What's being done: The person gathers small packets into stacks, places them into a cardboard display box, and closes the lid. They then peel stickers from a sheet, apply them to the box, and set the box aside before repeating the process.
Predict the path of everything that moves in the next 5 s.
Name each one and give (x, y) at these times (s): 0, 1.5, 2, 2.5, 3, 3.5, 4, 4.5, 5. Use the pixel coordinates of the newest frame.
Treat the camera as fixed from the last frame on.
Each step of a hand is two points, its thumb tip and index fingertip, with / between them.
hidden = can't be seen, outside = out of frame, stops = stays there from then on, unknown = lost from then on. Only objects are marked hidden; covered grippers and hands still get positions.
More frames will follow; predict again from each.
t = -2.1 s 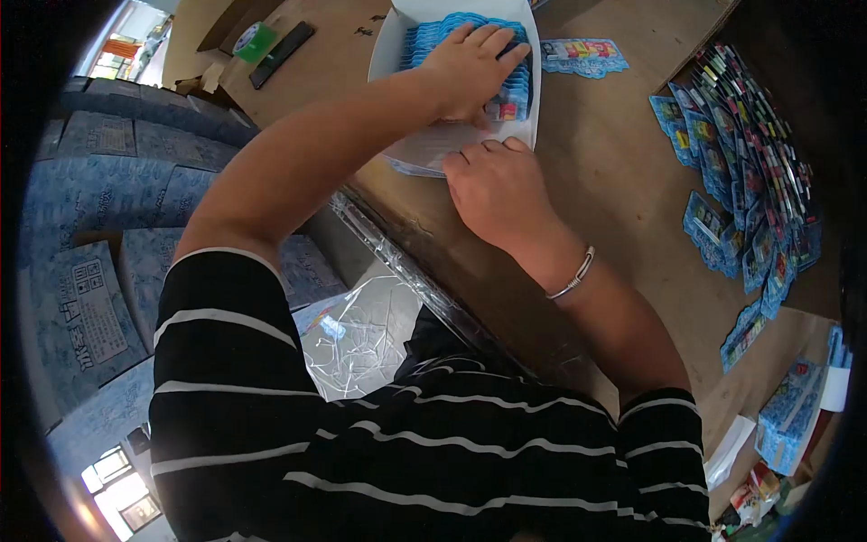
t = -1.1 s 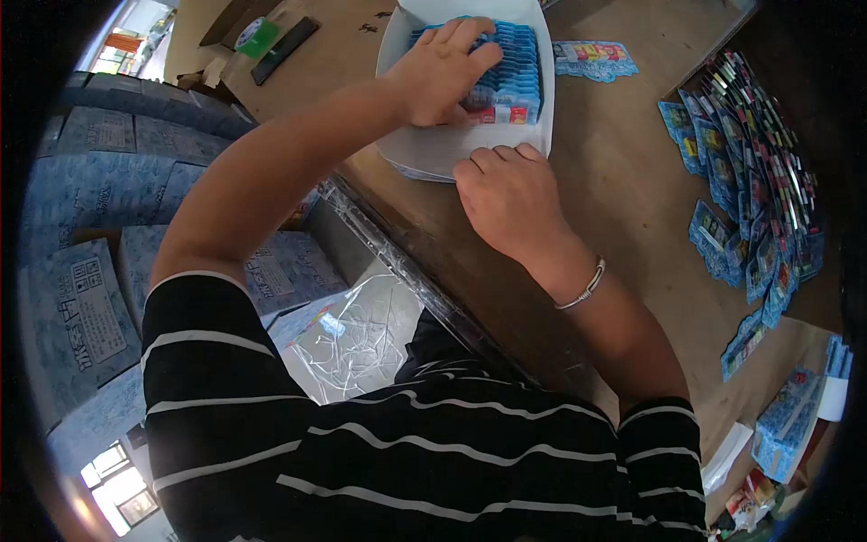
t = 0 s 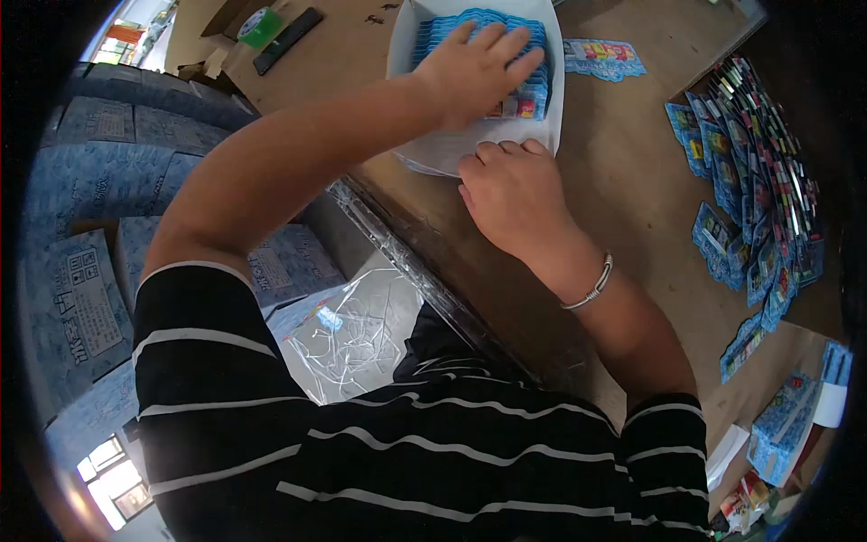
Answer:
stack of blue packets: hidden (760, 272) (728, 281) (715, 288) (712, 325) (661, 339) (666, 319) (635, 308) (499, 82)
left hand: (482, 101)/(532, 47) (678, 240)/(711, 188) (679, 292)/(697, 262) (678, 299)/(676, 246) (688, 310)/(705, 245) (634, 330)/(672, 282) (620, 315)/(665, 247) (631, 344)/(665, 305) (454, 104)/(467, 23)
right hand: (468, 185)/(477, 179) (729, 308)/(731, 308) (760, 266)/(763, 261) (735, 340)/(731, 337) (714, 337)/(738, 325) (656, 377)/(711, 326) (655, 347)/(702, 306) (642, 338)/(675, 309) (492, 215)/(485, 165)

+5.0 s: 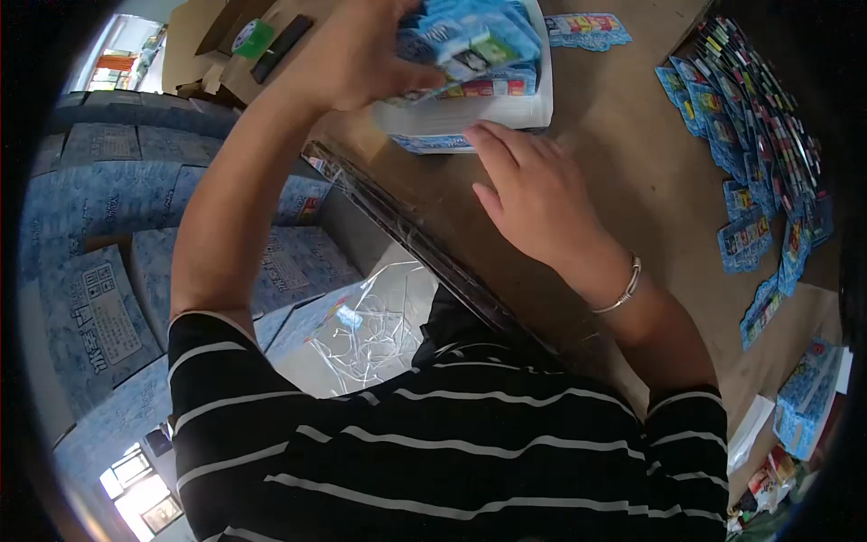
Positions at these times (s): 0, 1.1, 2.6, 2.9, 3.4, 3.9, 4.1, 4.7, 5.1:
stack of blue packets: (467, 47) (490, 95) hidden hidden hidden hidden hidden hidden hidden
stack of blue packets: (745, 241) (745, 241) (745, 240) (711, 230) (625, 250) (610, 256) (611, 255) (632, 225) (632, 249)
left hand: (437, 79)/(439, 5) (460, 114)/(470, 85) (505, 95)/(536, 33) (599, 170)/(653, 139) (596, 255)/(610, 224) (582, 275)/(582, 263) (584, 275)/(582, 263) (583, 243)/(598, 232) (583, 253)/(598, 244)
right hand: (489, 184)/(476, 135) (712, 257)/(719, 242) (730, 247)/(753, 259) (700, 265)/(713, 253) (623, 288)/(640, 268) (767, 312)/(779, 301) (718, 283)/(745, 270) (656, 256)/(677, 225) (763, 218)/(784, 166)

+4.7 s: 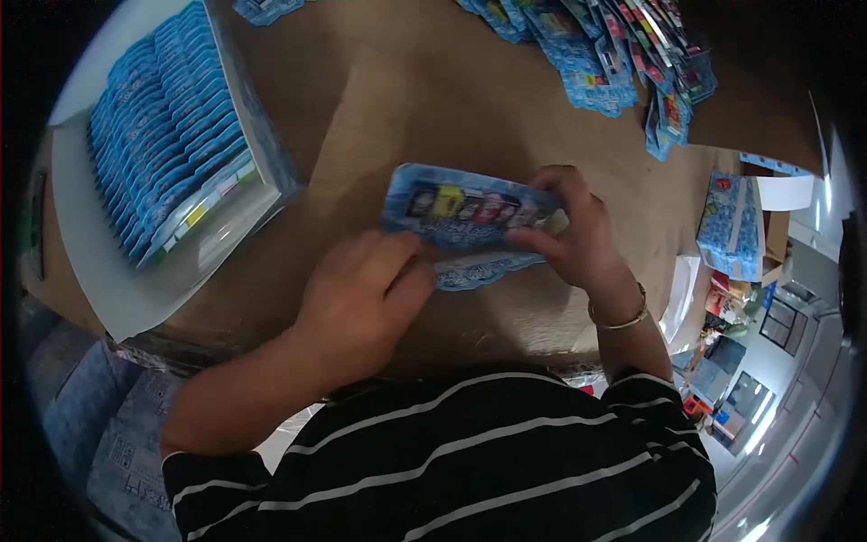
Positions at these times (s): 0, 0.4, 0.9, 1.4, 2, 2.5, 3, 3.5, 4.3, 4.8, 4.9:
stack of blue packets: (471, 268) (484, 292) (483, 277) (486, 282) (472, 242) (483, 262) (490, 274) (492, 274) (482, 295) (459, 250) (463, 242)
left hand: (415, 297)/(428, 276) (422, 306)/(434, 288) (420, 288)/(437, 256) (429, 287)/(450, 250) (426, 271)/(441, 193) (431, 285)/(444, 245) (435, 281)/(445, 258) (433, 286)/(441, 264) (417, 292)/(416, 261) (397, 281)/(383, 250) (417, 282)/(407, 250)
right hand: (515, 233)/(529, 182) (666, 153)/(691, 77) (609, 99)/(581, 111) (601, 187)/(594, 181) (534, 250)/(532, 182) (619, 76)/(593, 71) (578, 75)/(581, 86) (598, 211)/(592, 193) (584, 185)/(588, 142) (483, 288)/(488, 214) (481, 279)/(489, 223)

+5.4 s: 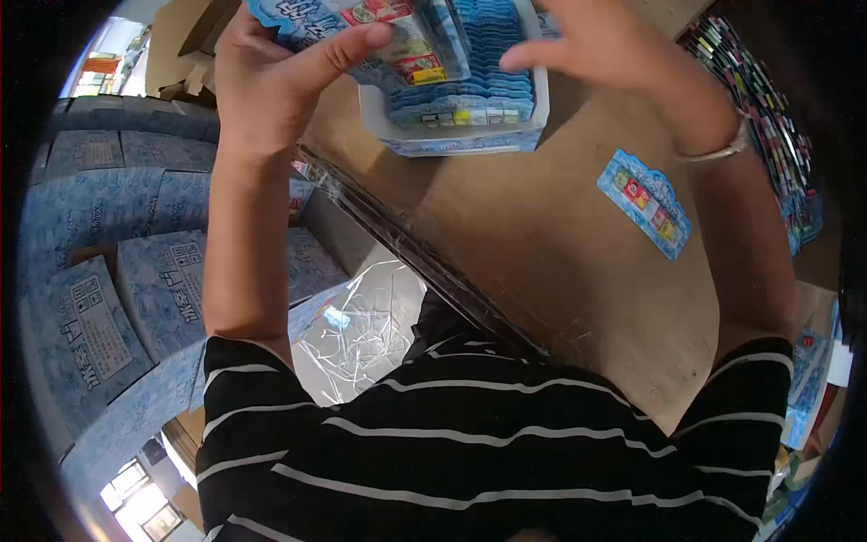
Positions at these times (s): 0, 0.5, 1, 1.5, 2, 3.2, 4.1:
blue cardboard display box: (458, 79) (458, 79) (458, 79) (510, 126) (517, 151) (519, 145) (519, 142)
stack of blue packets: (379, 30) (481, 82) (500, 106) (508, 205) (512, 234) hidden hidden
left hand: (409, 80)/(393, 19) (457, 102)/(473, 47) (466, 78)/(468, 45) (442, 101)/(436, 81) (473, 135)/(427, 73) (473, 211)/(501, 166) (487, 252)/(489, 214)
right hand: outside outside outside (604, 129)/(575, 93) (552, 165)/(584, 96) (572, 239)/(568, 181) (565, 253)/(569, 218)

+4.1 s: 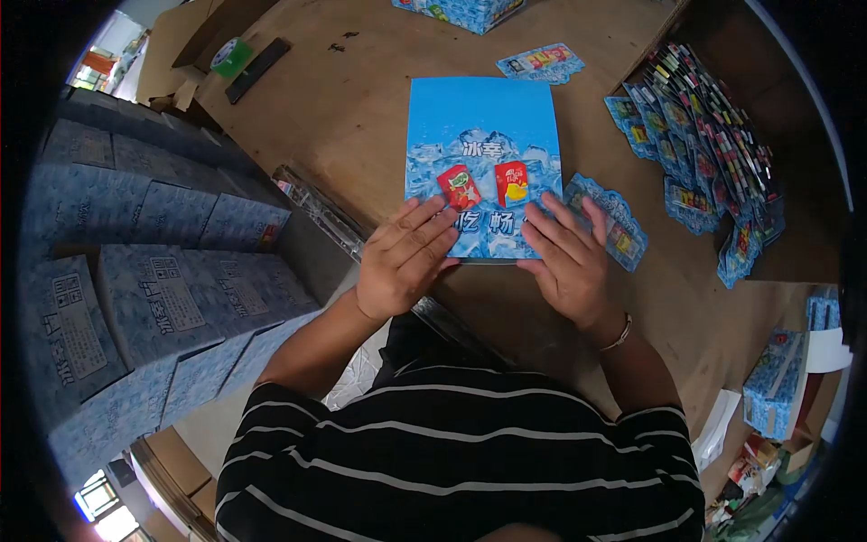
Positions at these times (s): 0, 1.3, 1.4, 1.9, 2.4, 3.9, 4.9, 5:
blue cardboard display box: (484, 169) (491, 140) (469, 141) stops
white sheet of round stickers: (715, 425) (725, 403) (714, 350) (656, 336) (652, 314) (631, 317) (623, 286) (619, 298)
left hand: (453, 264)/(455, 228) (525, 235)/(551, 182) (607, 310)/(658, 265) (605, 284)/(632, 264) (617, 268)/(645, 214) (609, 332)/(666, 272) (587, 278)/(590, 263) (580, 287)/(590, 271)
right hand: (524, 263)/(527, 231) (726, 413)/(732, 414) (726, 378)/(734, 373) (675, 327)/(710, 283) (667, 309)/(665, 289) (632, 335)/(629, 316) (668, 299)/(658, 278) (673, 297)/(659, 279)

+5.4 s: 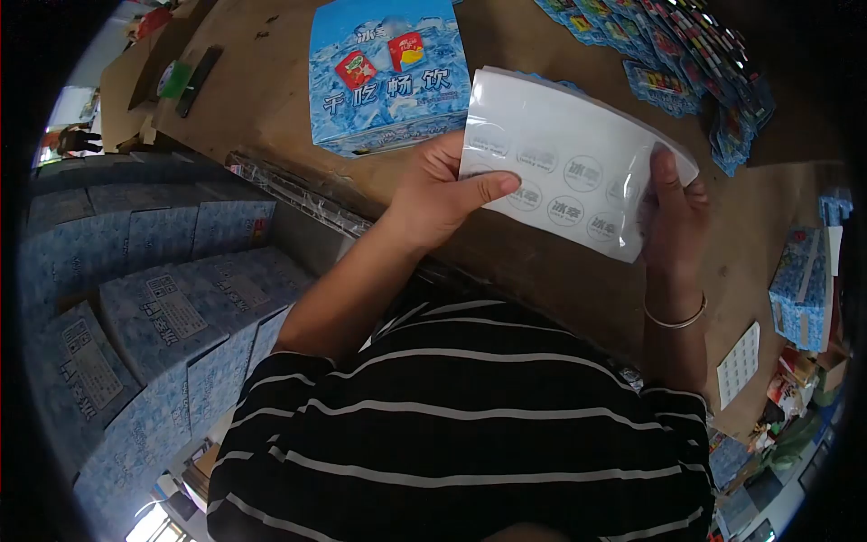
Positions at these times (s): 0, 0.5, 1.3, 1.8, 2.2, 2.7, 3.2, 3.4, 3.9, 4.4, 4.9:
white sheet of round stickers: (572, 163) (572, 174) (565, 213) (556, 187) (524, 166) (546, 155) (550, 179) (554, 168) (508, 181) (500, 186) (537, 198)
left hand: (506, 179)/(520, 151) (515, 172)/(524, 157) (521, 200)/(536, 178) (522, 181)/(535, 153) (587, 228)/(580, 73) (559, 200)/(552, 106) (551, 183)/(554, 144) (564, 177)/(570, 128) (566, 195)/(582, 120) (542, 192)/(547, 170) (544, 175)/(543, 163)
right hand: (667, 152)/(645, 144) (650, 171)/(641, 147) (673, 228)/(675, 150) (667, 255)/(655, 147) (588, 191)/(623, 103) (568, 186)/(592, 95) (579, 187)/(600, 120) (585, 176)/(601, 130) (580, 177)/(571, 166) (602, 178)/(613, 162) (578, 200)/(576, 178)

